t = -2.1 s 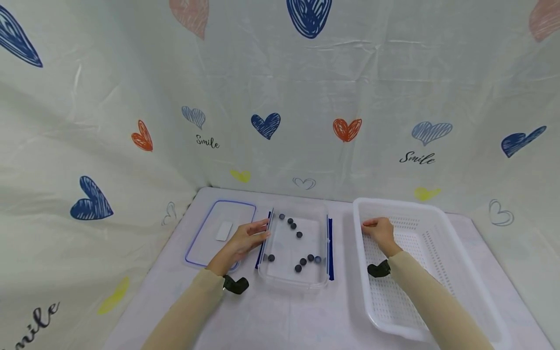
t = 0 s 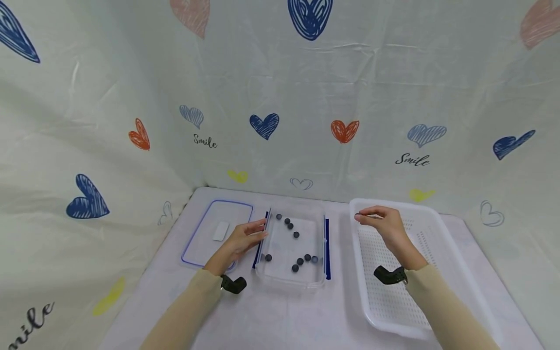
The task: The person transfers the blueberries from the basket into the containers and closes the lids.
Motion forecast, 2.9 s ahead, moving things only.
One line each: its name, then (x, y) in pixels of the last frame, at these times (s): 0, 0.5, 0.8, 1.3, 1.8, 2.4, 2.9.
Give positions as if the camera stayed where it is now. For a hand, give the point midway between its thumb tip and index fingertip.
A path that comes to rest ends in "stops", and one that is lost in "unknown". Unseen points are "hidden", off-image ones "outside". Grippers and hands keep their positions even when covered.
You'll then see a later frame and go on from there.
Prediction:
dark round blueberry: (357, 216) (347, 215) (339, 215) (326, 219) (315, 223) (310, 233) (302, 232)
right hand: (357, 217) (347, 216) (338, 216) (325, 220) (314, 225) (311, 227) (320, 222)

